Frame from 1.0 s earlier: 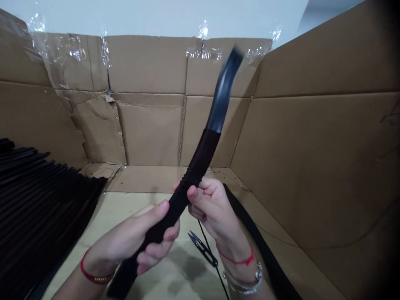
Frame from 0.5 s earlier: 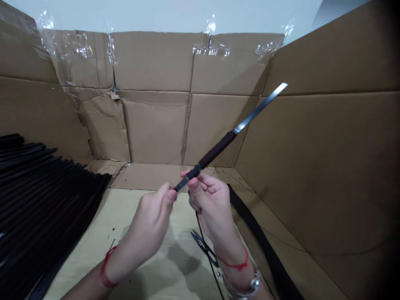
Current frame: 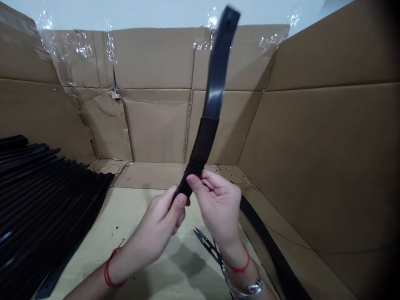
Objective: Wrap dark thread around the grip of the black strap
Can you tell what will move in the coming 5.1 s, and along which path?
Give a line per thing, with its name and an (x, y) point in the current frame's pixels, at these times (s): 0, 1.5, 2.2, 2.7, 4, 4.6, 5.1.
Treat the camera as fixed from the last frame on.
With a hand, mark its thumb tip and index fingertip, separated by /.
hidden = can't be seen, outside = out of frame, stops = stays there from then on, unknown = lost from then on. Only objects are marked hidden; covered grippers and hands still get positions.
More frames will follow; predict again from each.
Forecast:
curved black strap: (202, 146) (208, 161) (214, 146) (216, 156) (212, 149) (201, 155) (186, 157)
dark thread: (216, 248) (214, 226) (212, 236) (211, 229) (211, 237) (213, 230) (219, 241)
left hand: (181, 189)/(183, 209) (181, 189)/(184, 213) (184, 192)/(177, 210) (182, 187)/(183, 208) (179, 194)/(182, 208) (179, 189)/(183, 223) (172, 182)/(173, 217)
right hand: (189, 175)/(186, 178) (194, 173)/(188, 176) (196, 172)/(186, 174) (192, 172)/(189, 181) (185, 178)/(182, 182) (185, 183)/(181, 180) (174, 193)/(177, 193)

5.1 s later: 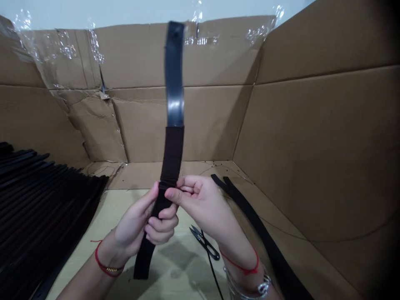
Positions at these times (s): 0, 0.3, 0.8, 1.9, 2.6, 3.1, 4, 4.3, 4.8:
curved black strap: (173, 154) (169, 153) (169, 152) (165, 155) (200, 149) (199, 144) (205, 140) (188, 136) (201, 148)
dark thread: (204, 238) (204, 256) (189, 228) (185, 230) (191, 226) (188, 227) (188, 230) (185, 225) (189, 223)
left hand: (159, 181)/(160, 217) (158, 182)/(159, 228) (157, 181)/(162, 226) (149, 177)/(152, 225) (168, 192)/(169, 210) (169, 185)/(176, 214) (171, 192)/(164, 206) (171, 189)/(169, 211) (165, 181)/(173, 212)
right hand: (158, 192)/(163, 192) (160, 190)/(177, 197) (163, 187)/(176, 187) (166, 183)/(166, 181) (179, 174)/(174, 173) (178, 175)/(169, 171) (171, 180)/(167, 178) (178, 171)/(175, 186) (175, 173)/(177, 185)

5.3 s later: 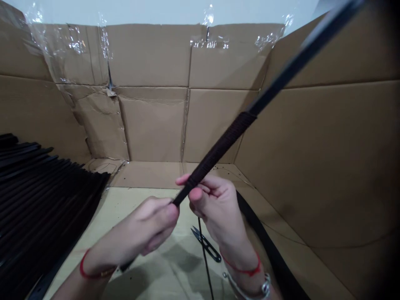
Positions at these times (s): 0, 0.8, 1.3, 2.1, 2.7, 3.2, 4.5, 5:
curved black strap: (222, 146) (217, 143) (217, 141) (195, 153) (207, 145) (198, 140) (184, 150) (193, 157)
dark thread: (200, 227) (197, 222) (195, 224) (197, 232) (194, 223) (203, 231) (198, 224) (186, 224)
left hand: (180, 199)/(171, 225) (177, 187)/(175, 205) (177, 188)/(182, 209) (185, 202)/(172, 217) (171, 180)/(177, 206) (168, 191)/(176, 227) (168, 180)/(174, 214) (169, 178)/(175, 215)
right hand: (188, 186)/(178, 182) (187, 175)/(180, 174) (183, 181)/(177, 175) (167, 190)/(170, 183) (181, 178)/(177, 189) (179, 190)/(175, 193) (179, 179)/(176, 180) (177, 182)/(171, 184)

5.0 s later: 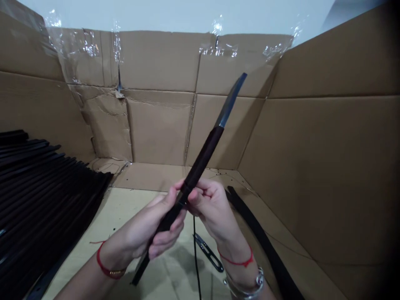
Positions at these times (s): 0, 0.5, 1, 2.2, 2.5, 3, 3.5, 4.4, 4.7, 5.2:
curved black strap: (201, 163) (218, 142) (218, 145) (214, 142) (214, 148) (226, 146) (210, 138) (202, 154) (194, 152) (216, 148)
dark thread: (194, 230) (202, 228) (207, 231) (204, 230) (199, 228) (200, 235) (200, 241) (204, 242) (195, 240) (200, 229)
left hand: (176, 182)/(181, 220) (179, 181)/(183, 205) (183, 187)/(186, 214) (187, 192)/(188, 213) (184, 191)/(188, 215) (182, 189)/(190, 222) (181, 193)/(185, 228) (179, 191)/(181, 234) (172, 185)/(182, 240) (185, 196)/(188, 219)
right hand: (187, 187)/(179, 188) (192, 178)/(190, 191) (194, 179)/(190, 191) (193, 178)/(193, 192) (191, 185)/(184, 181) (190, 188)/(181, 181) (187, 191)/(184, 195) (182, 200)/(188, 200) (184, 193)/(182, 206) (197, 179)/(189, 184)

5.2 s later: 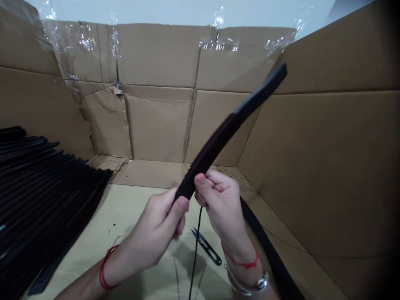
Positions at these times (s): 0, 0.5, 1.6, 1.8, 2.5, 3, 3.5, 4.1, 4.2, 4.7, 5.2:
curved black strap: (216, 144) (223, 135) (226, 139) (218, 134) (225, 148) (207, 134) (204, 151) (194, 149) (199, 148) (203, 146) (202, 144)
dark thread: (199, 223) (197, 230) (192, 234) (191, 232) (189, 229) (193, 229) (198, 232) (194, 149) (193, 225) (203, 146) (194, 226)
left hand: (184, 191)/(187, 214) (182, 185)/(184, 208) (180, 183)/(188, 219) (190, 192)/(189, 210) (179, 183)/(191, 214) (182, 190)/(188, 209) (174, 188)/(177, 242) (171, 174)/(173, 207) (169, 174)/(172, 212) (174, 181)/(172, 211) (170, 176)/(172, 215)
right hand: (196, 175)/(188, 180) (184, 182)/(183, 175) (188, 184)/(179, 178) (188, 182)/(186, 180) (189, 178)/(182, 182) (183, 184)/(181, 178) (187, 204)/(179, 189) (173, 183)/(183, 187) (174, 182)/(185, 189) (175, 184)/(188, 191) (176, 186)/(187, 188)

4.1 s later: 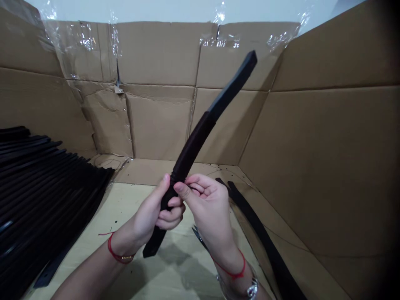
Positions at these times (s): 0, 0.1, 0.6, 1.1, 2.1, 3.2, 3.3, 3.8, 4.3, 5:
curved black strap: (193, 148) (198, 147) (201, 145) (201, 143) (182, 144) (199, 144) (198, 141) (203, 144) (217, 138) (200, 143)
dark thread: (193, 148) (191, 223) (201, 145) (192, 224) (193, 226) (193, 219) (193, 222) (180, 220) (186, 230) (195, 214)
left hand: (170, 173)/(172, 206) (168, 172)/(171, 210) (173, 179)/(171, 210) (169, 175)/(171, 213) (157, 171)/(166, 206) (178, 182)/(185, 212) (179, 179)/(186, 207) (185, 183)/(184, 195) (177, 176)/(186, 214) (174, 179)/(184, 214)
right hand: (172, 181)/(182, 185) (172, 181)/(184, 187) (173, 182)/(186, 190) (174, 185)/(186, 186) (173, 183)/(177, 178) (175, 184)/(175, 186) (181, 177)/(180, 184) (179, 175)/(175, 176) (182, 183)/(174, 175) (182, 182)/(176, 184)

